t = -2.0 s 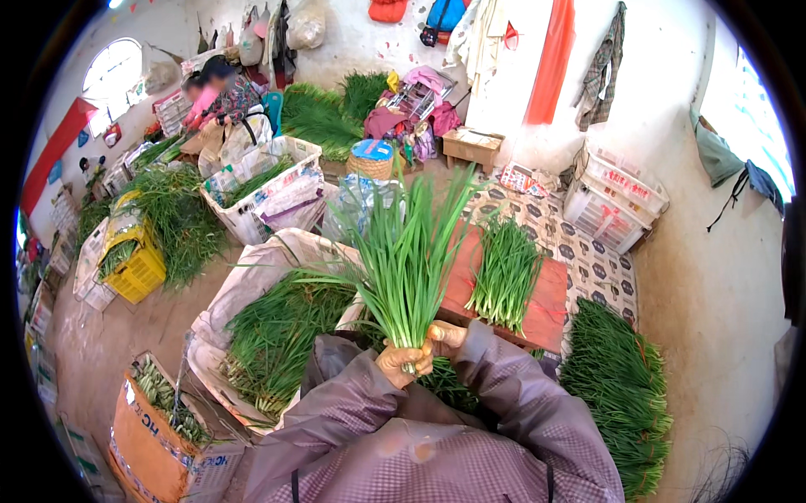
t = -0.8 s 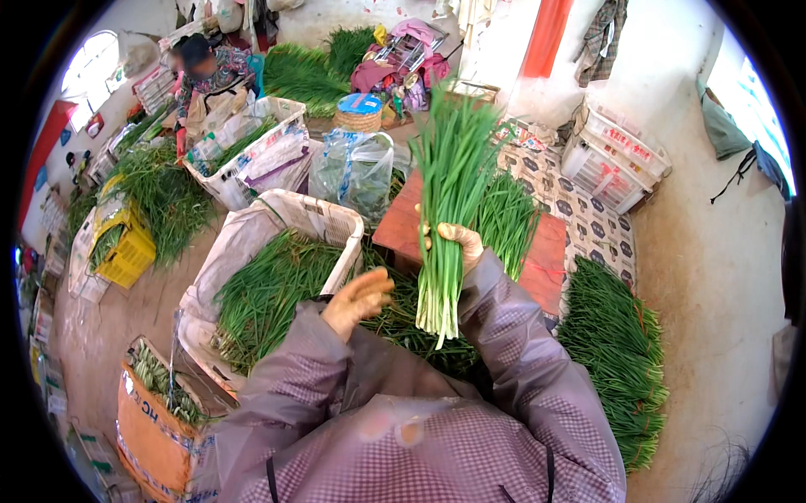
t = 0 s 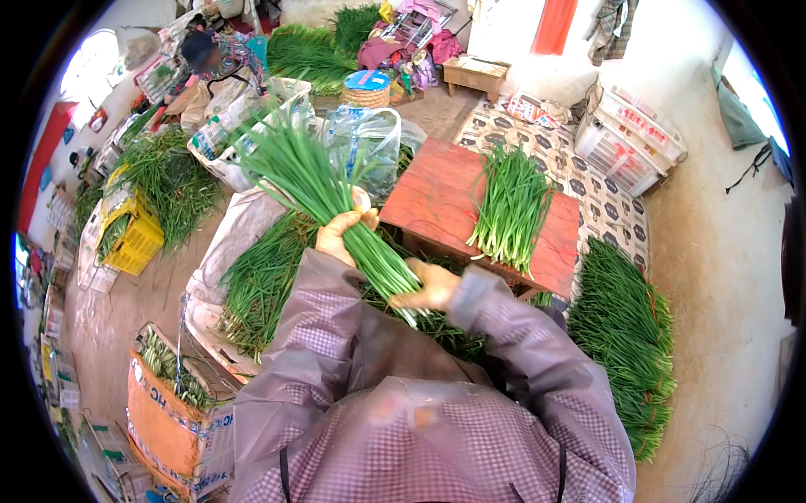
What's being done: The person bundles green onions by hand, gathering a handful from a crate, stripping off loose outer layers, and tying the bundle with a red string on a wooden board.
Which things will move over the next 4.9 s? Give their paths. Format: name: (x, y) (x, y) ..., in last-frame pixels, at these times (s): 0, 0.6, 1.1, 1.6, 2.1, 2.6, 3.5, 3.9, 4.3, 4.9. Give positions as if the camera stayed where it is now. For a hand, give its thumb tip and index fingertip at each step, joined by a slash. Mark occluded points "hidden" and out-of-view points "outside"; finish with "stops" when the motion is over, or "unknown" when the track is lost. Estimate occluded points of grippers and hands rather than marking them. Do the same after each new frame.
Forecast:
handful of green onions: (335, 214) (310, 233) (297, 245) (276, 251) (284, 251) (285, 249) (303, 247) (306, 251) (310, 249) (300, 251)
left hand: (357, 216)/(356, 199) (300, 215)/(297, 204) (273, 230)/(276, 211) (257, 244)/(262, 215) (272, 243)/(275, 211) (270, 242)/(271, 210) (286, 234)/(290, 210) (289, 233)/(291, 217) (291, 232)/(295, 218) (275, 233)/(284, 213)
right hand: (395, 298)/(402, 278) (390, 289)/(401, 288) (397, 293)/(400, 293) (409, 307)/(414, 302) (371, 278)/(368, 276) (393, 302)/(391, 277) (404, 314)/(403, 319) (410, 310)/(409, 318) (385, 279)/(385, 288) (448, 279)/(447, 289)

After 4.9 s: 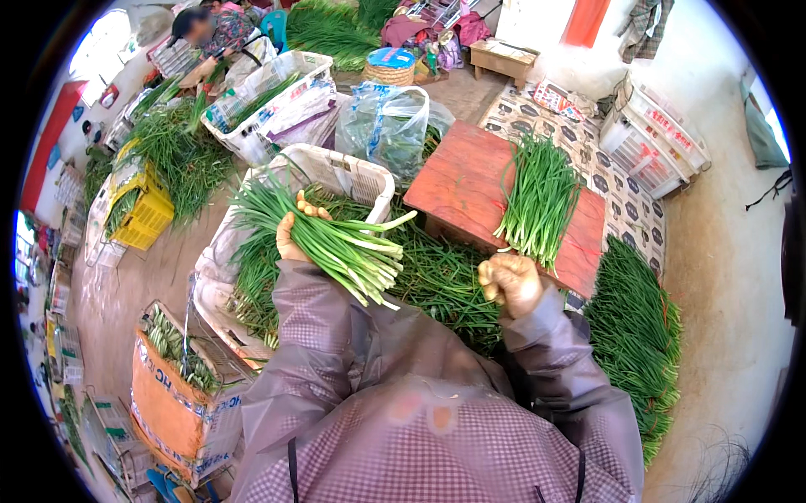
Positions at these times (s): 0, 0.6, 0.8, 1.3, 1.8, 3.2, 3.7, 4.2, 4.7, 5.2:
handful of green onions: (317, 235) (322, 238) (324, 238) (327, 247) (330, 260) (347, 254) (344, 248) (342, 248) (342, 251) (291, 254)
left hand: (290, 216)/(301, 194) (297, 218)/(310, 196) (299, 219)/(313, 194) (303, 227)/(324, 194) (315, 246)/(344, 207) (330, 245)/(353, 196) (324, 247)/(337, 195) (322, 237)/(343, 195) (324, 237)/(344, 197) (264, 239)/(277, 197)
right hand: (476, 274)/(473, 283) (404, 298)/(409, 284) (408, 300)/(407, 288) (407, 300)/(408, 300) (494, 277)/(487, 282) (426, 323)/(419, 311) (408, 315)/(410, 305) (418, 297)/(419, 289) (520, 254)/(496, 251) (507, 295)/(504, 296)

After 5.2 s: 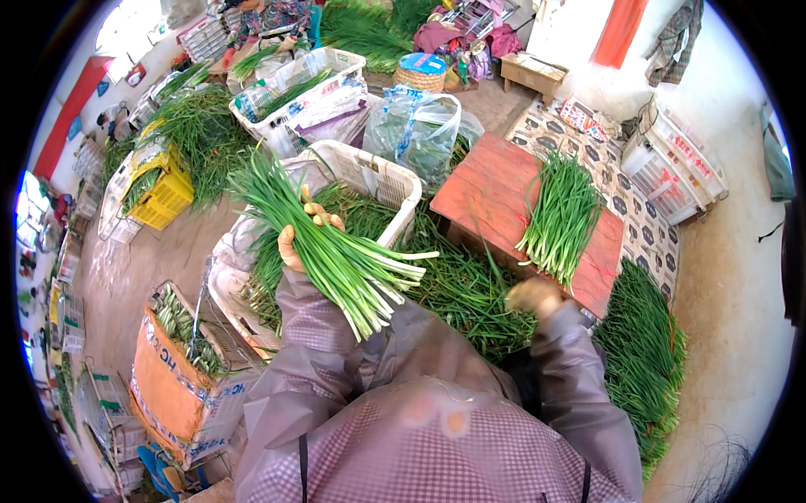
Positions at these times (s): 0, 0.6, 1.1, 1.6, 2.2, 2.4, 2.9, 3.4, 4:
handful of green onions: (317, 248) (339, 244) (331, 249) (335, 251) (376, 255) (382, 262) (462, 262) (515, 228) (555, 202)
left hand: (291, 230)/(308, 190) (316, 228)/(337, 190) (308, 234)/(328, 194) (317, 237)/(336, 195) (361, 249)/(395, 207) (372, 252)/(414, 217) (448, 256)/(489, 263) (470, 287)/(502, 297) (453, 266)/(454, 258)
right hand: (524, 307)/(521, 309) (429, 296)/(430, 281) (486, 271)/(482, 274) (460, 315)/(461, 306) (425, 305)/(401, 312) (425, 324)/(402, 320) (476, 240)/(450, 241) (517, 192)/(505, 177) (577, 169)/(577, 160)

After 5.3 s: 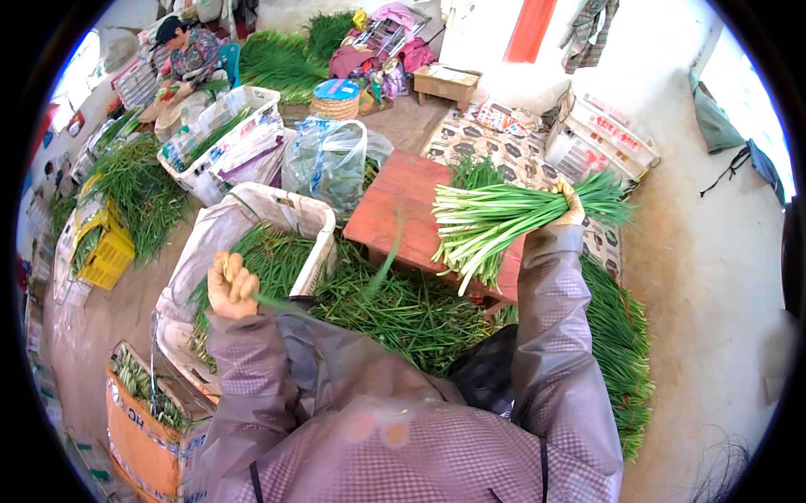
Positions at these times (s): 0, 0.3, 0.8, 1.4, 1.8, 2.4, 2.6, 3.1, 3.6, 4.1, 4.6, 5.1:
handful of green onions: (529, 210) (512, 205) (485, 214) (465, 224) (452, 235) (488, 225) (493, 226) (476, 230) (483, 231) (574, 216) (490, 214) (502, 221)
left hand: (234, 266)/(239, 249) (387, 284)/(394, 256) (394, 303)/(397, 303) (401, 291)/(417, 304) (407, 309)/(416, 314) (370, 351)/(386, 365) (364, 323)/(378, 303) (405, 293)/(402, 282) (387, 304)/(387, 303) (311, 301)/(313, 283) (428, 249)/(423, 239) (385, 241)/(387, 231)
right hand: (566, 188)/(561, 180) (547, 177)/(542, 171) (522, 183)/(514, 173) (498, 189)/(482, 173) (483, 191)/(461, 174) (522, 191)/(510, 182) (532, 194)/(520, 176) (516, 200)/(507, 177) (519, 200)/(512, 186) (612, 194)/(608, 186) (522, 182)/(520, 170) (528, 182)/(517, 166)

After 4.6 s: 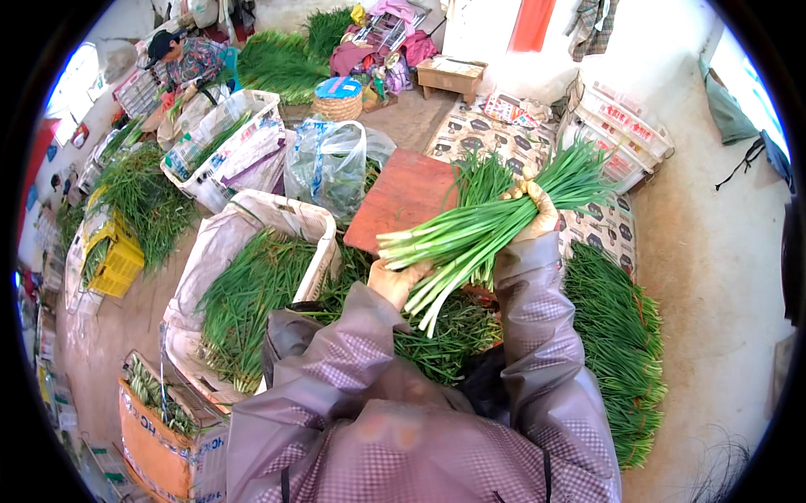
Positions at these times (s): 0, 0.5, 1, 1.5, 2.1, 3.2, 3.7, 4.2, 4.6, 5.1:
handful of green onions: (497, 221) (511, 229) (447, 232) (401, 224) (378, 250) (382, 254) (380, 253) (378, 250) (388, 225) (539, 182)
left hand: (429, 262)/(425, 249) (382, 256)/(388, 242) (445, 346)/(446, 303) (414, 337)/(424, 305) (402, 312)/(409, 313) (403, 316)/(410, 318) (395, 309)/(408, 307) (405, 307)/(415, 300) (405, 307)/(415, 301) (505, 266)/(507, 264)
right hand: (532, 186)/(529, 172) (538, 186)/(526, 168) (449, 197)/(426, 178) (391, 193)/(388, 181) (404, 250)/(417, 219) (425, 223)/(420, 219) (425, 247)/(419, 253) (420, 283)/(405, 291) (405, 266)/(373, 271) (543, 174)/(528, 164)

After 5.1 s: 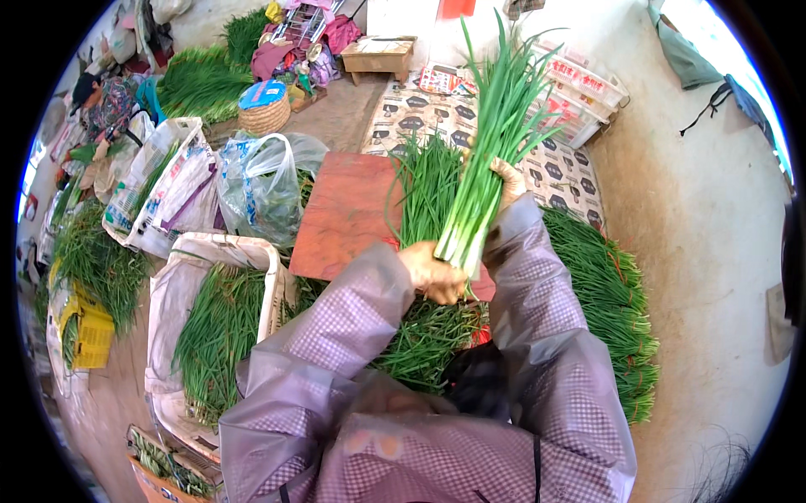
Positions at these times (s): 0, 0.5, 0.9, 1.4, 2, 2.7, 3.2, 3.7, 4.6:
handful of green onions: (489, 170) (432, 209) (433, 202) (435, 205) (441, 211) (424, 212) (424, 217) (421, 212) (433, 213)
left hand: (464, 277)/(467, 268) (412, 241)/(408, 232) (440, 268)/(388, 229) (445, 266)/(395, 228) (444, 266)/(400, 228) (431, 271)/(380, 228) (420, 267)/(374, 225) (422, 264)/(373, 225) (427, 261)/(389, 220)
right hand: (493, 160)/(473, 149) (429, 214)/(435, 206) (430, 208)/(458, 185) (431, 206)/(438, 175) (488, 230)/(486, 233) (439, 267)/(444, 261) (413, 345)/(403, 339) (394, 299)/(386, 302) (729, 301)/(704, 307)

